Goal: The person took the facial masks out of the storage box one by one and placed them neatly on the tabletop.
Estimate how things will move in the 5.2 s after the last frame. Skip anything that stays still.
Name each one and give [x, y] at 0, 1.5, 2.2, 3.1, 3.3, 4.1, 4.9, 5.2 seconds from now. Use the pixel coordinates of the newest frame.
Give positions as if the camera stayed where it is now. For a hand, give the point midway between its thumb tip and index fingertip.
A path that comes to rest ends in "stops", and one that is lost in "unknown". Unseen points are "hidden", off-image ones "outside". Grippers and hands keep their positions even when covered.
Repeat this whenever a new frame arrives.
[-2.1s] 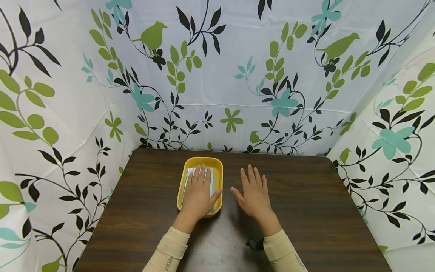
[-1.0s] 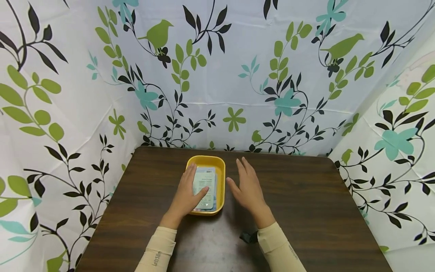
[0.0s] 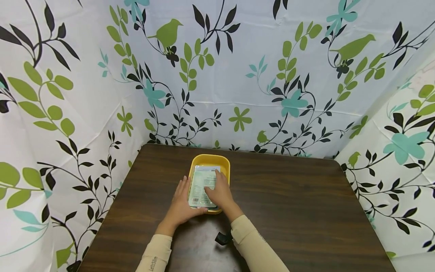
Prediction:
pale green facial mask packet: [203, 187] [203, 185] [203, 181] [235, 161] [244, 163] [253, 178] stops
right hand: [207, 177] [203, 184] [204, 181] [239, 163] [248, 163] [258, 178] [256, 183] [256, 182]

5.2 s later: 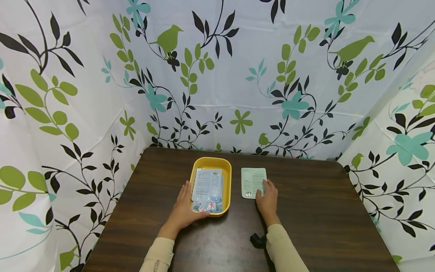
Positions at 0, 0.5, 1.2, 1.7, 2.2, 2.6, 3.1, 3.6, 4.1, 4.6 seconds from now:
light blue facial mask packet: [208, 185] [208, 185] [208, 185] [200, 186] [201, 185] [203, 184] [202, 183] [204, 182] [224, 159] [259, 152]
right hand: [257, 185] [259, 177] [235, 155] [213, 167] [210, 177] [209, 177] [206, 178] [208, 177] [229, 155] [264, 149]

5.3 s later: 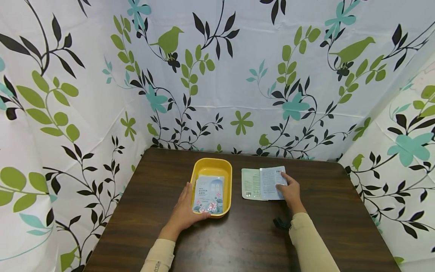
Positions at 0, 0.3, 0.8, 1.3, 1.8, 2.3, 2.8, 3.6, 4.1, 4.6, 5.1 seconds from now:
right hand: [276, 178] [276, 182] [276, 183] [280, 179] [276, 159] [256, 151] [226, 164] [210, 181] [212, 180] [205, 182] [203, 183]

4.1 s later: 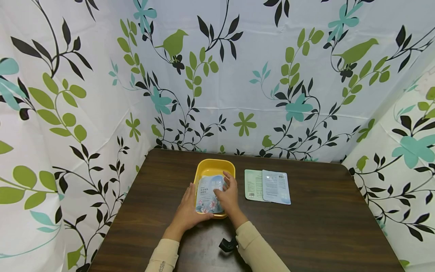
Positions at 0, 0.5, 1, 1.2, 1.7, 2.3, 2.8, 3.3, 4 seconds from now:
blue facial mask packet with pink flowers: [209, 194] [208, 193] [207, 192] [208, 192] [214, 180] [248, 155] [282, 154] [292, 167] [293, 189]
right hand: [215, 180] [209, 182] [207, 184] [209, 183] [219, 172] [254, 149] [288, 150] [299, 163] [297, 186]

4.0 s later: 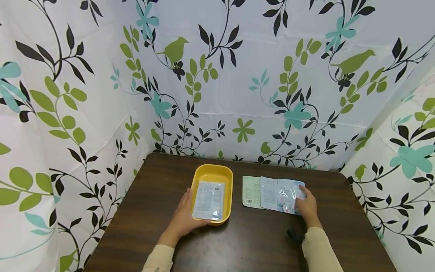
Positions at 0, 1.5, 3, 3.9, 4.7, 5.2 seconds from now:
light blue facial mask packet: [209, 201] [209, 201] [204, 199] [203, 197] [213, 186] [264, 166]
right hand: [295, 193] [305, 193] [214, 183] [206, 186] [219, 180] [269, 160]

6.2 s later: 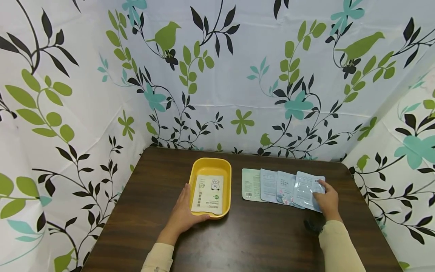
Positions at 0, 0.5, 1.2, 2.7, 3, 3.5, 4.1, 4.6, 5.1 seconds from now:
right hand: [313, 186] [312, 190] [324, 194] [236, 166] [223, 168] [212, 178] [210, 180] [206, 181] [212, 178]

